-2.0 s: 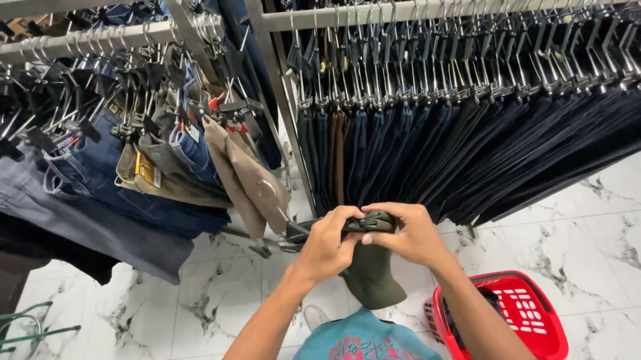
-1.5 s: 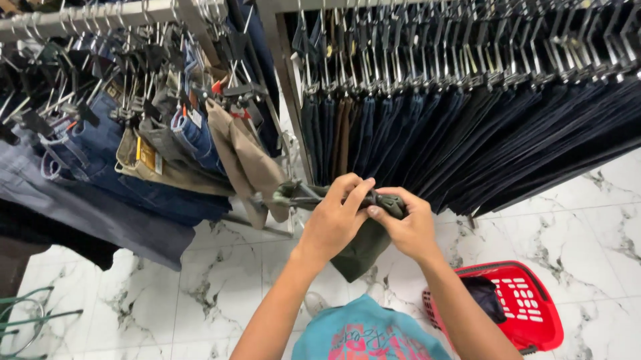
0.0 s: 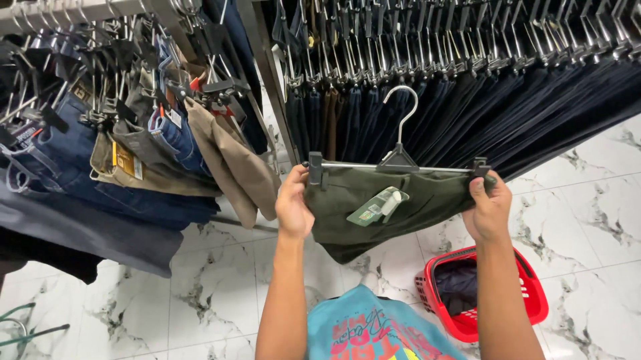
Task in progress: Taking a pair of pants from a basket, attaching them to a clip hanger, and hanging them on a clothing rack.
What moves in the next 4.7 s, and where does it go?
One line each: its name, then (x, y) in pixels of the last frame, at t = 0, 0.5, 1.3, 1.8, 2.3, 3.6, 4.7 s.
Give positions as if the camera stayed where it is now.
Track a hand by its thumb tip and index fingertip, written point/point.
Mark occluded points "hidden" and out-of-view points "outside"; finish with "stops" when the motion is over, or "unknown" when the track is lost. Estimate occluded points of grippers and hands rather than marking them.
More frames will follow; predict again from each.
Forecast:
olive green pants: (381, 208) (359, 213) (325, 224) (332, 230) (324, 218) (326, 233) (327, 230)
metal clip hanger: (399, 162) (402, 176) (391, 186) (399, 192) (390, 188) (390, 190) (382, 195)
left hand: (306, 178)/(316, 171) (335, 183)/(336, 178) (302, 196)/(303, 179) (313, 195)/(316, 178) (311, 189)/(322, 179) (318, 189)/(325, 187) (321, 194)/(324, 185)
right hand: (478, 177)/(471, 179) (426, 188)/(424, 168) (327, 188)/(318, 163) (330, 186)/(327, 158) (318, 193)/(330, 162) (325, 195)/(316, 176) (336, 189)/(338, 184)

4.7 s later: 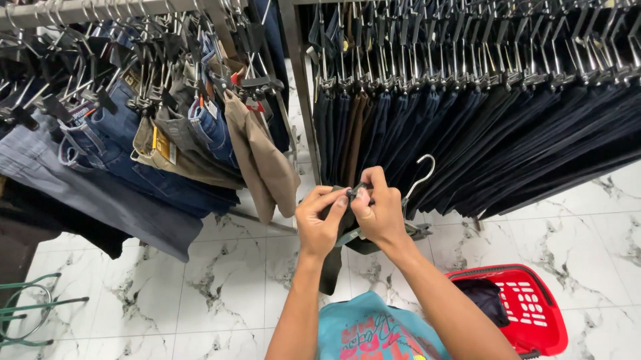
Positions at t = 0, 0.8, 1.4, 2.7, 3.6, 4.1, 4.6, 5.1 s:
olive green pants: (346, 232) (348, 221) (349, 221) (336, 222) (353, 227) (369, 248) (360, 237) (346, 238)
metal clip hanger: (404, 203) (414, 192) (407, 184) (395, 191) (375, 200) (365, 211) (330, 203) (310, 198)
left hand: (343, 196)/(348, 188) (320, 190)/(320, 180) (321, 184)/(323, 176) (330, 188)/(329, 178) (316, 198)/(313, 185) (371, 206)/(367, 205) (320, 192)/(323, 190) (294, 186)/(301, 188)
right hand: (358, 193)/(360, 188) (350, 183)/(356, 172) (343, 180)/(345, 175) (342, 189)/(345, 169) (384, 213)/(388, 210) (375, 224)/(365, 214) (402, 232)/(412, 224) (369, 260)/(371, 254)

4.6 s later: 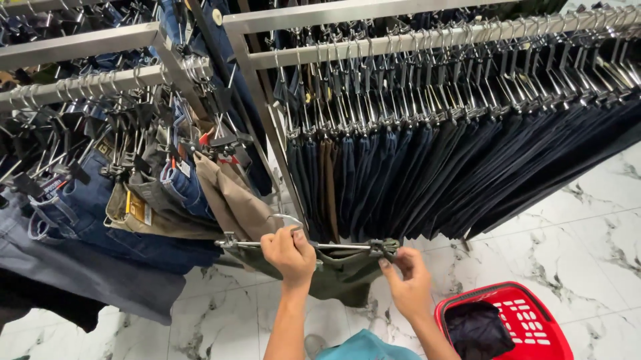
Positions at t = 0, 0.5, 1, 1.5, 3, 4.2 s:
olive green pants: (339, 275) (325, 278) (320, 281) (320, 281) (317, 286) (305, 280)
metal clip hanger: (306, 244) (283, 243) (279, 246) (280, 246) (279, 252) (250, 234)
left hand: (292, 235)/(297, 233) (265, 233)/(274, 233) (254, 236)/(267, 237) (257, 240)/(269, 239) (258, 239)/(269, 240) (217, 220)/(246, 228)
right hand: (380, 265)/(388, 255) (353, 297)/(353, 290) (352, 285)/(349, 277) (352, 301)/(352, 295) (354, 286)/(351, 280) (340, 302)/(337, 288)

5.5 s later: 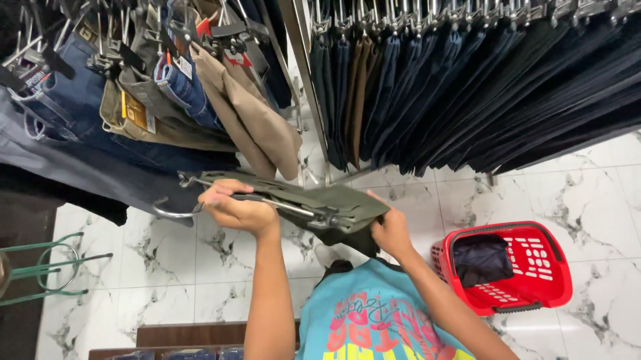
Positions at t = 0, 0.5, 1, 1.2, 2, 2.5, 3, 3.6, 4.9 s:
olive green pants: (320, 208) (327, 202) (347, 208) (370, 216) (408, 190) (434, 187) (433, 177) (410, 182) (408, 183)
metal clip hanger: (245, 197) (261, 178) (305, 171) (337, 179) (476, 136) (510, 139) (556, 126) (510, 150) (480, 135)
left hand: (202, 201)/(230, 196) (225, 175)/(259, 180) (292, 156)/(301, 157) (343, 162)/(346, 164) (356, 187)/(342, 179) (387, 223)/(377, 191) (387, 225)/(379, 211) (359, 212)/(345, 183) (368, 216)/(367, 216)
right hand: (367, 225)/(362, 208) (358, 232)/(362, 226) (400, 206)/(409, 219) (453, 196)/(451, 184) (465, 138)/(467, 137) (501, 141)/(507, 138) (550, 127)/(556, 124) (504, 151)/(506, 148) (476, 141)/(481, 139)

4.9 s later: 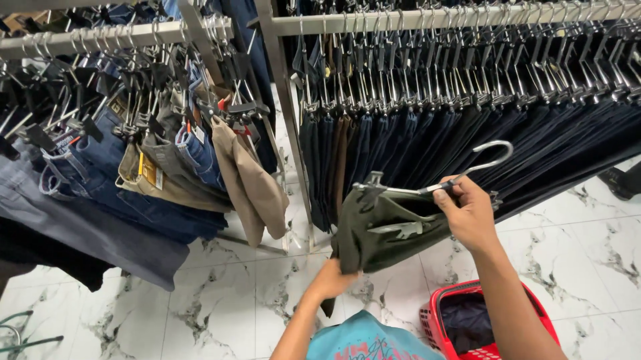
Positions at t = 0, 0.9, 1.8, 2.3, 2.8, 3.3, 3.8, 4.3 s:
olive green pants: (389, 230) (377, 226) (378, 243) (378, 244) (390, 236) (409, 235) (387, 244) (359, 249)
metal clip hanger: (441, 186) (433, 186) (445, 214) (418, 213) (415, 208) (450, 208) (431, 212) (387, 224)
left hand: (355, 265)/(354, 266) (348, 255)/(342, 257) (337, 272)/(333, 252) (317, 263)/(319, 256) (327, 280)/(330, 276) (326, 278)/(330, 274) (327, 274)/(332, 270) (314, 263)/(308, 249)
right hand: (439, 191)/(442, 189) (429, 190)/(429, 188) (439, 217)/(441, 215) (418, 225)/(411, 209) (414, 218)/(410, 202) (448, 214)/(446, 199) (429, 220)/(426, 205) (387, 234)/(383, 217)

